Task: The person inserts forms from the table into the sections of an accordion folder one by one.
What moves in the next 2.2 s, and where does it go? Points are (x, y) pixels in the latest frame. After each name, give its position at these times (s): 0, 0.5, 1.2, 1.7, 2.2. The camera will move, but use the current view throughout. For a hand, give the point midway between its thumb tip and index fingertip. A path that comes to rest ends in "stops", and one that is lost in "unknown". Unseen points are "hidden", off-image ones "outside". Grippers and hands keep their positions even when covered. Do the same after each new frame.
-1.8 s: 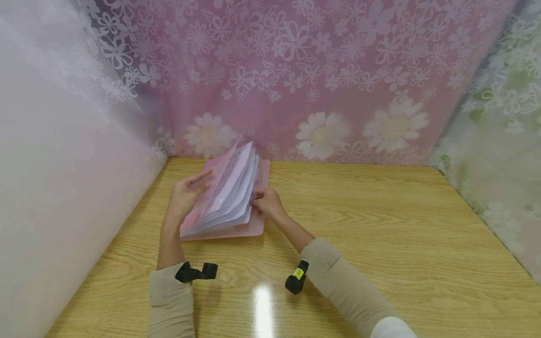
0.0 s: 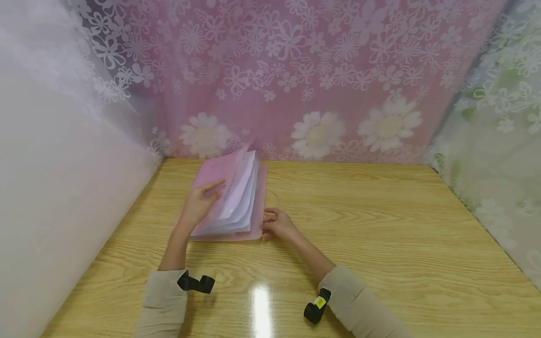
left hand: (229, 187) (249, 198) (266, 211) (264, 213) (261, 217)

